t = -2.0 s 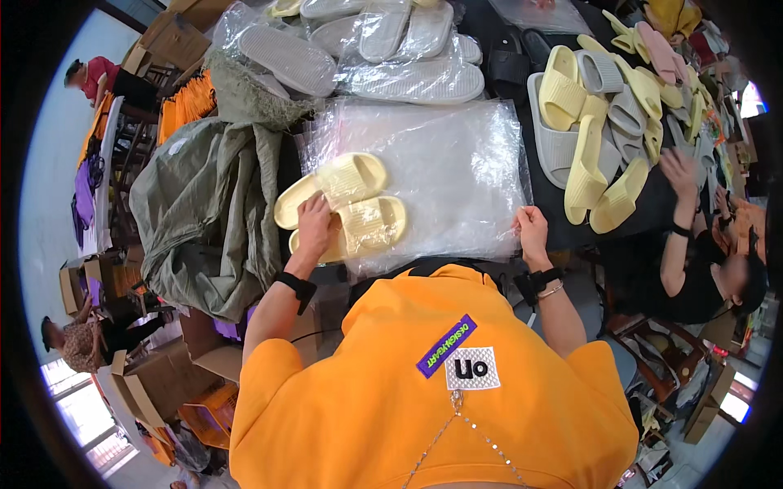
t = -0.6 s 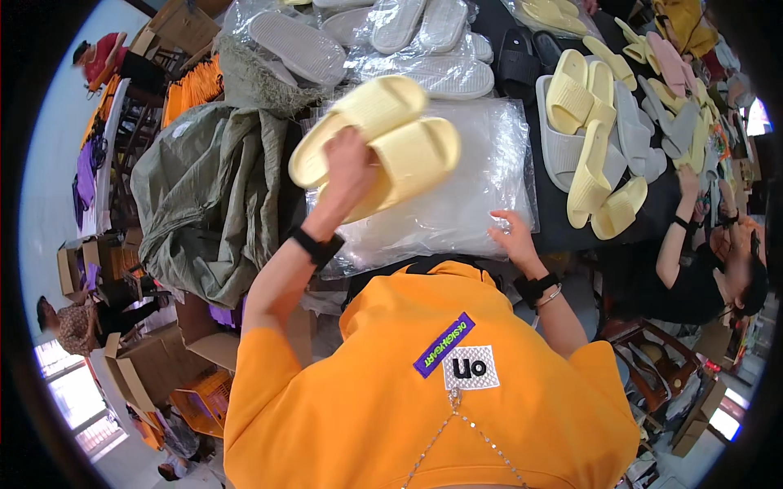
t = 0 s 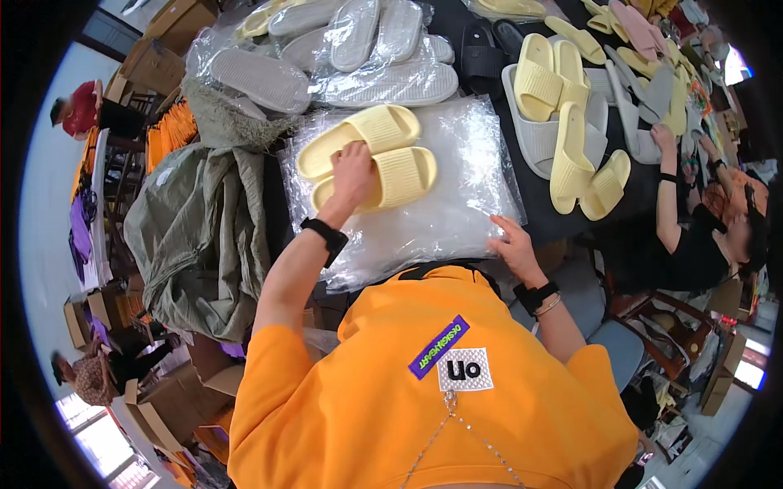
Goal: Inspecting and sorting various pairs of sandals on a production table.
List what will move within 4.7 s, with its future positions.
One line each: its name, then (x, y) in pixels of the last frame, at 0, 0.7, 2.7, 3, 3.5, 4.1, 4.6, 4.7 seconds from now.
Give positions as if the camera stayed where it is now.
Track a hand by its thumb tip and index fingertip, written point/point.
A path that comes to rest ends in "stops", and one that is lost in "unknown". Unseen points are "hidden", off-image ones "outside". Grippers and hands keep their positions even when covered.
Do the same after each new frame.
pair of yellow sandals: (368, 159) (386, 206) (414, 182) (418, 190) (443, 193) (602, 102) stops
left hand: (372, 162)/(369, 150) (383, 212)/(384, 197) (411, 194)/(412, 181) (411, 203)/(415, 188) (427, 213)/(426, 180) (396, 207)/(389, 184) (296, 188)/(269, 190) (293, 188)/(272, 191)
right hand: (494, 241)/(495, 219) (493, 230)/(496, 203) (480, 214)/(488, 189) (467, 209)/(484, 170) (482, 203)/(481, 182) (592, 145)/(616, 132) (491, 149)/(510, 137) (490, 147)/(508, 135)

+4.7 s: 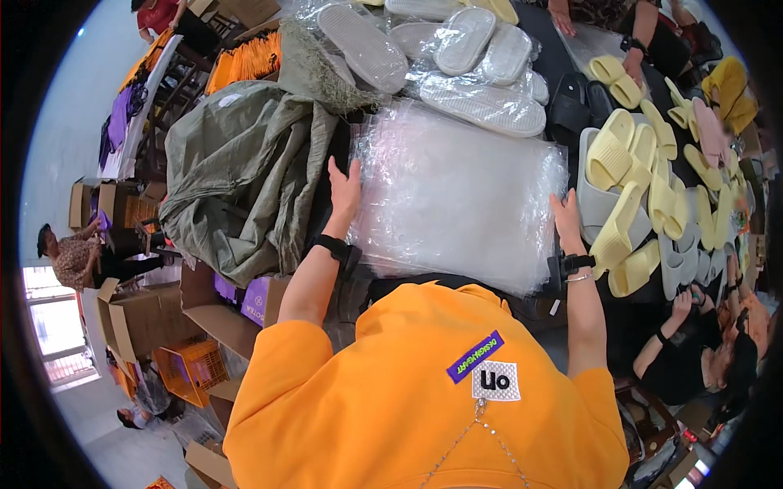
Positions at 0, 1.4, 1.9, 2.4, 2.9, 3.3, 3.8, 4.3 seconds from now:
stack of clear plastic bags: (458, 199) (460, 208) (456, 217) (444, 213) (450, 209) (457, 210) (464, 210) (456, 202)
left hand: (359, 161)/(334, 155) (455, 160)/(448, 130) (453, 183)/(458, 163) (428, 150)/(428, 111) (389, 194)/(379, 184) (390, 200)/(378, 192) (399, 203)/(394, 193) (390, 199)/(391, 184)
right hand: (552, 195)/(569, 190) (545, 188)/(548, 182) (532, 213)/(538, 211) (520, 207)/(537, 209) (530, 200)/(533, 201) (542, 209)/(548, 202) (540, 212)/(549, 200) (528, 209)/(535, 195)

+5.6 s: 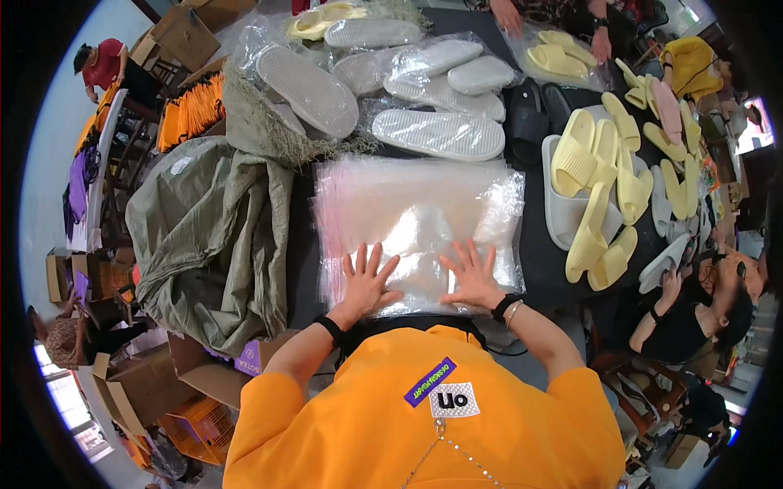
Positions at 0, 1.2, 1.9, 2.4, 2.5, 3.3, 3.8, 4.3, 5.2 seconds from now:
pair of light gray sandals: (459, 67) (459, 67) (451, 85) (432, 233) (422, 239) (418, 229) (420, 232) (425, 233) (395, 226)
clear plastic sandal bag: (455, 67) (455, 67) (476, 75) (415, 207) (410, 224) (406, 222) (406, 223) (414, 228) (404, 241)
left hand: (401, 294)/(395, 258) (407, 285)/(410, 259) (406, 217)/(365, 172) (405, 257)/(410, 241) (390, 270)/(400, 268) (329, 213)/(329, 208) (331, 182)/(336, 185) (361, 253)/(376, 230) (395, 238)/(402, 221)
right hand: (444, 303)/(443, 258) (464, 122)/(467, 112) (575, 42)/(559, 32) (430, 153)/(416, 121) (424, 175)/(415, 135) (480, 245)/(487, 229) (487, 243)/(486, 237) (492, 238)/(490, 233) (495, 244)/(495, 241)

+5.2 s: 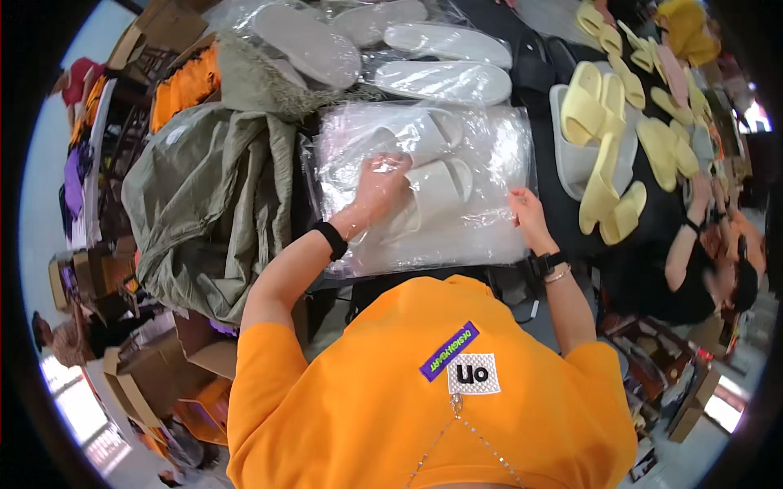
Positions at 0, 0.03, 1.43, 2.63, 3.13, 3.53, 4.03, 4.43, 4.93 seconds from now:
pair of light gray sandals: (404, 174) (402, 175) (432, 187) (417, 174) (389, 190) (317, 210) (420, 157) (374, 172) (461, 174)
clear plastic sandal bag: (414, 191) (411, 189) (431, 194) (416, 202) (434, 190) (432, 183) (429, 186) (435, 182) (420, 170)
left hand: (404, 186)/(411, 168) (406, 186)/(412, 167) (438, 196)/(439, 182) (421, 183)/(422, 168) (395, 201)/(394, 187) (308, 221)/(303, 211) (417, 177)/(412, 159) (374, 181)/(374, 169) (470, 172)/(470, 164)
right hand: (508, 193)/(507, 191) (507, 192)/(507, 188) (497, 144)/(493, 124) (504, 188)/(501, 187) (522, 183)/(522, 186) (523, 183)/(522, 185) (509, 206)/(507, 194) (504, 219)/(502, 216) (511, 220)/(508, 216)

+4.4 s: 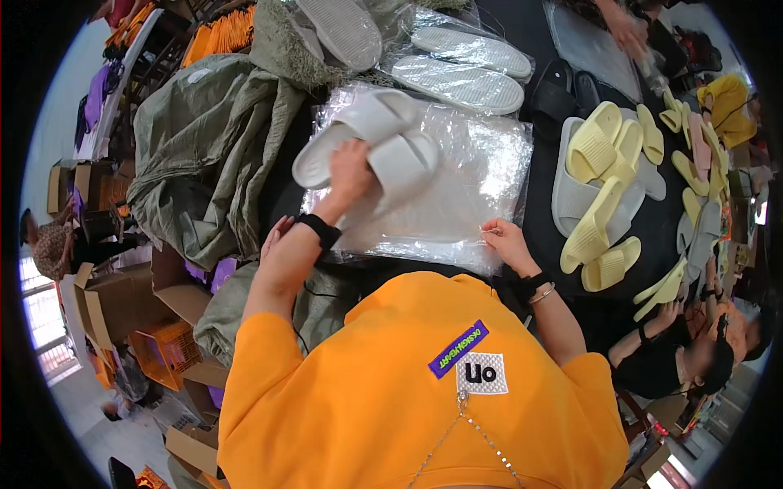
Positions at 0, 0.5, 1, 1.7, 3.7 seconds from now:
pair of light gray sandals: (369, 156) (453, 179) (498, 180) (617, 250) (661, 164)
clear plastic sandal bag: (425, 181) (413, 165) stops
left hand: (365, 164)/(368, 152) (461, 178)/(462, 170) (504, 194)/(503, 181) (616, 265)/(625, 254) (452, 129)/(454, 94)
right hand: (485, 235)/(484, 231) (492, 237)/(491, 233) (511, 228)/(509, 219) (621, 268)/(620, 255) (622, 189)/(619, 176)

